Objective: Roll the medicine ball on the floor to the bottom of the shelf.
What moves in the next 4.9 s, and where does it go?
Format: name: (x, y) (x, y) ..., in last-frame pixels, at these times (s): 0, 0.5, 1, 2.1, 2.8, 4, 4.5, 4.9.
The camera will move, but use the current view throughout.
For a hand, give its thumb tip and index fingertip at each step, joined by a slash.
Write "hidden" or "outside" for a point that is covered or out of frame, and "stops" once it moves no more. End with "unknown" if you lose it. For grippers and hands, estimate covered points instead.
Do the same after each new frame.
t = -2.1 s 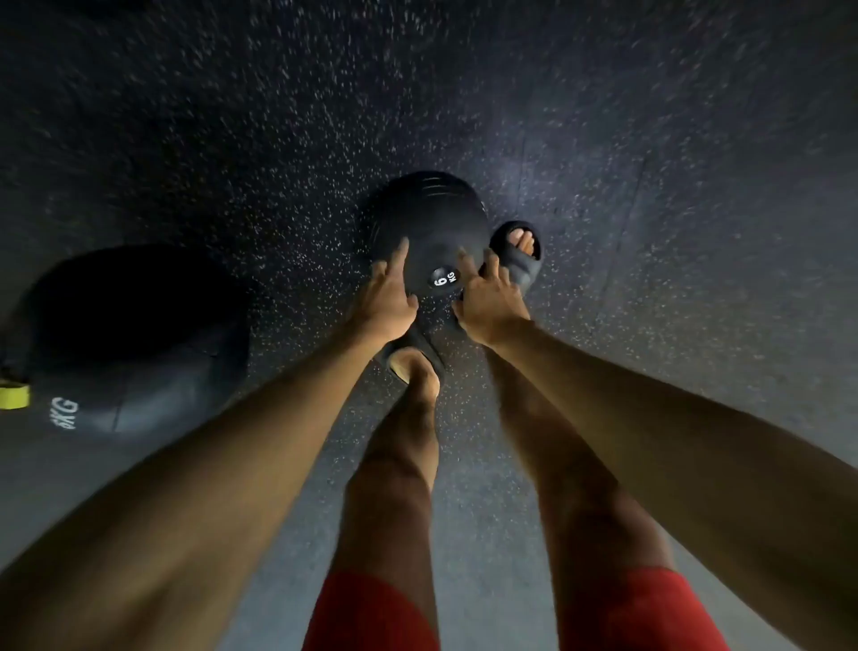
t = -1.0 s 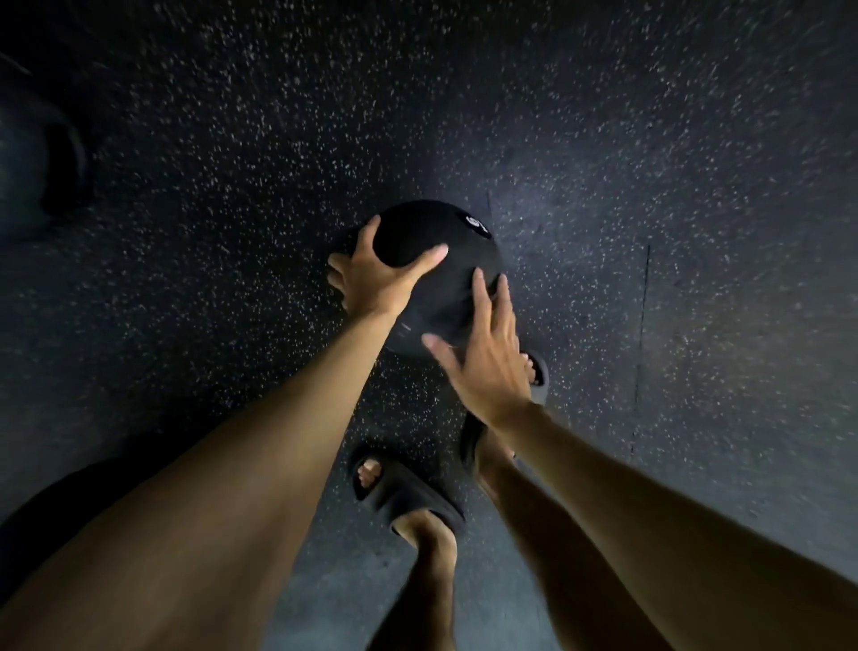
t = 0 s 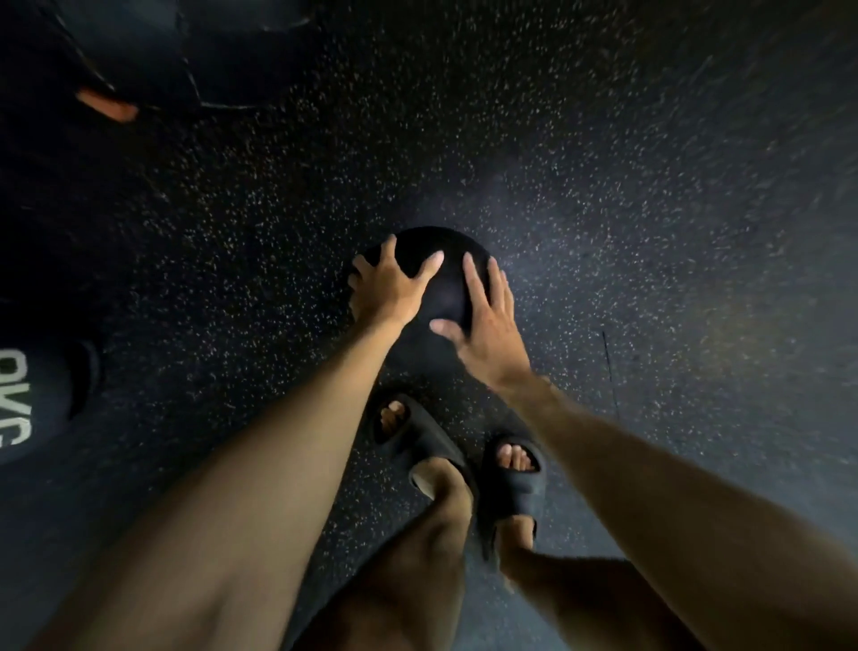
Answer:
small smooth black slam ball: (432, 301) (441, 237) (459, 171) outside outside outside outside outside
left hand: (434, 254)/(388, 236) (437, 198)/(398, 176) (452, 103)/(405, 106) outside outside outside outside outside
right hand: (431, 315)/(471, 257) (458, 181)/(483, 177) (474, 162)/(505, 131) outside outside outside outside outside

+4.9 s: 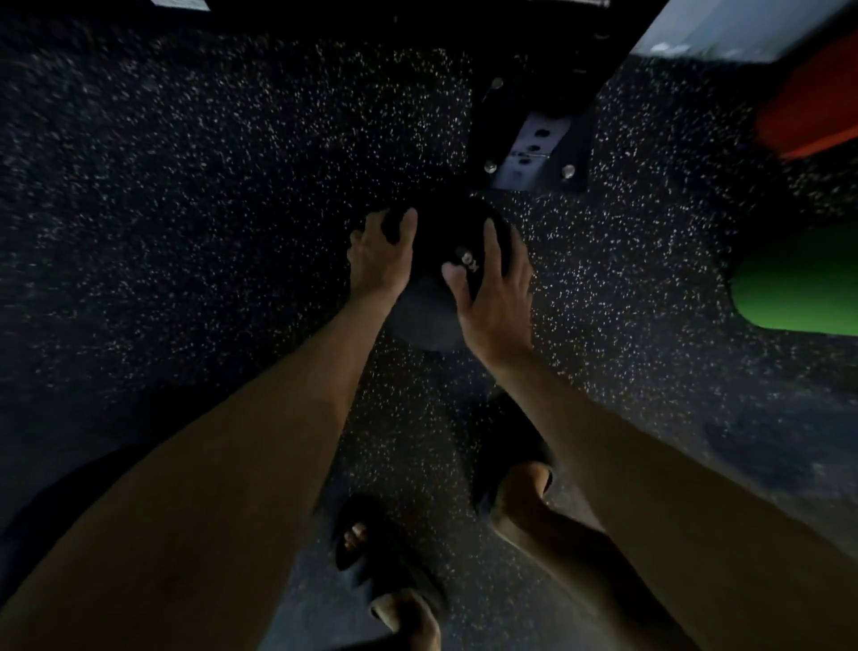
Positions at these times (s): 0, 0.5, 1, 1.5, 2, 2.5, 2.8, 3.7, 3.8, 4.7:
small smooth black slam ball: (442, 274) (449, 299) stops
large black 4KG ball with orange tabs: (60, 510) (60, 510) (60, 510) (60, 510) (131, 560) (166, 477) (195, 413) (221, 294) (225, 290) (232, 325)
left hand: (413, 212)/(389, 217) (339, 389)/(336, 383) outside outside outside (21, 486)/outside (28, 475)/(0, 389) (81, 300)/(66, 208) (83, 285)/(76, 196) unknown
right hand: (450, 263)/(491, 227) (408, 412)/(426, 386) outside outside outside/(100, 589) (23, 571)/(107, 511) (145, 406)/(231, 366) (126, 249)/(209, 215) (126, 262)/(199, 225) unknown

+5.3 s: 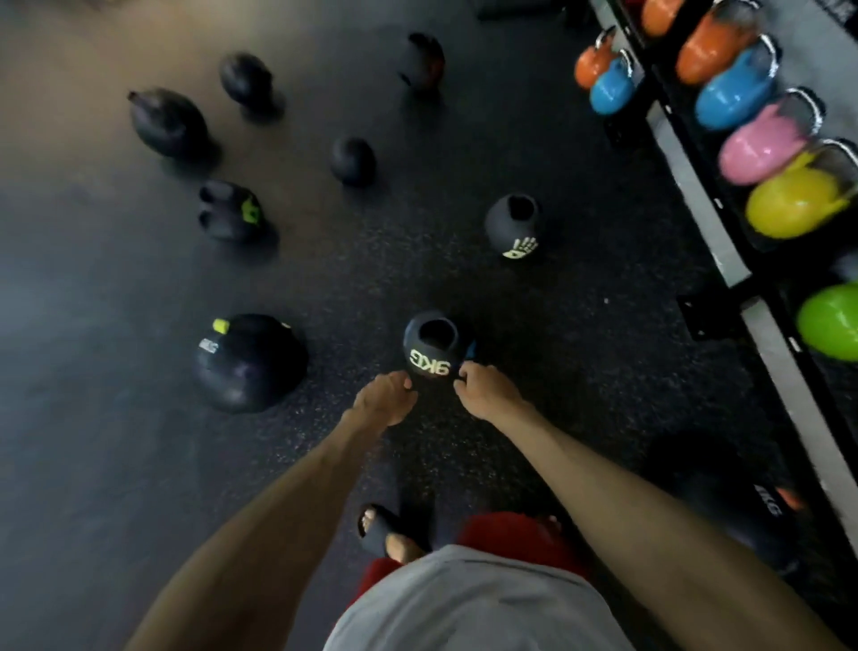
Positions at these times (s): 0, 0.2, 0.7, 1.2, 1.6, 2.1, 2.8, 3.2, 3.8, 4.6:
9KG handled ball with blue handprints: (438, 345) (438, 345) (438, 345) (438, 345) (439, 350) (476, 346) (522, 342) (554, 355) (598, 380) (647, 414)
left hand: (406, 389)/(402, 384) (352, 374)/(352, 372) (358, 309)/(359, 310) (417, 314)/(424, 305) (442, 323)/(449, 312) (484, 313)/(490, 306) (517, 306)/(525, 296) (577, 330)/(582, 323) (628, 358)/(636, 351) (669, 379)/(682, 375)
right hand: (449, 377)/(455, 374) (390, 369)/(400, 366) (387, 313)/(393, 319) (427, 339)/(447, 341) (436, 344)/(452, 359) (511, 333)/(511, 343) (554, 337)/(552, 341) (567, 339)/(578, 357) (640, 385)/(641, 390) (694, 428)/(688, 431)

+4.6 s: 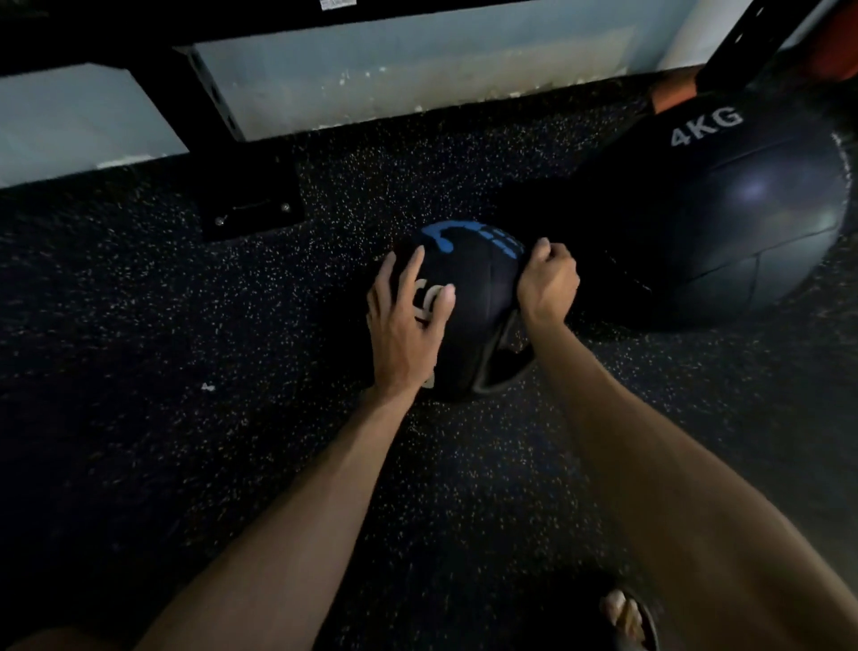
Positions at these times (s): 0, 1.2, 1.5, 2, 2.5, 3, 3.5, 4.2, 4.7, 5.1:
9KG handled ball with blue handprints: (459, 309) (519, 297) stops
left hand: (449, 285)/(424, 253) (283, 422)/(288, 432) unknown
right hand: (547, 241)/(538, 251) (435, 393)/(449, 415) unknown

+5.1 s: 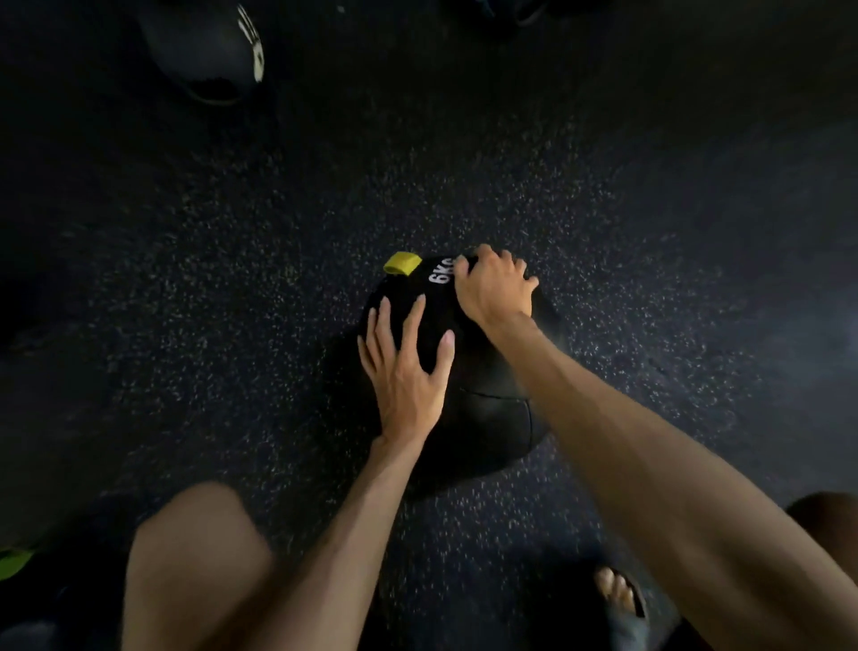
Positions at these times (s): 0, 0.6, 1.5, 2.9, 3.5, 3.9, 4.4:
large black 6KG ball with yellow tabs: (463, 365) (451, 303) (441, 184) (405, 72) (414, 16) outside outside
left hand: (447, 337)/(419, 304) (417, 207)/(403, 211) (403, 100)/(376, 110) outside/(347, 10) outside outside outside
right hand: (467, 259)/(480, 263) (439, 260)/(464, 227) (453, 127)/(468, 104) outside outside outside outside

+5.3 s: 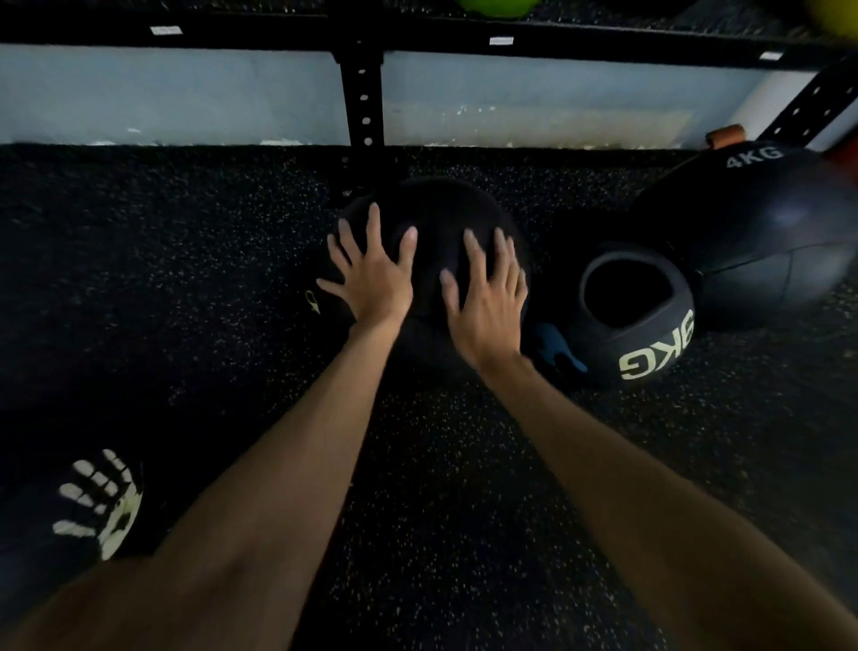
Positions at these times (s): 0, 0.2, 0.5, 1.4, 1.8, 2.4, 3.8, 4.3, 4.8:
9KG handled ball with blue handprints: (618, 315) (618, 315) (618, 315) (618, 315) (618, 315) (616, 311) (591, 283) (578, 259) (563, 237)
large black 6KG ball with yellow tabs: (426, 279) (422, 263) (424, 236) (455, 159) (521, 168) (553, 194) stops
left hand: (410, 231)/(373, 210) (411, 230)/(377, 205) (435, 253)/(402, 211) (431, 161)/(412, 129) (490, 204)/(483, 171) (599, 280)/(594, 243) (544, 279)/(548, 237) (558, 264)/(536, 235) (548, 276)/(552, 229)
right hand: (447, 276)/(472, 241) (438, 271)/(468, 232) (448, 225)/(475, 190) (462, 157)/(484, 137) (544, 236)/(554, 211) (646, 281)/(661, 255) (586, 236)/(605, 213) (579, 214)/(584, 203) (561, 181)/(567, 166)

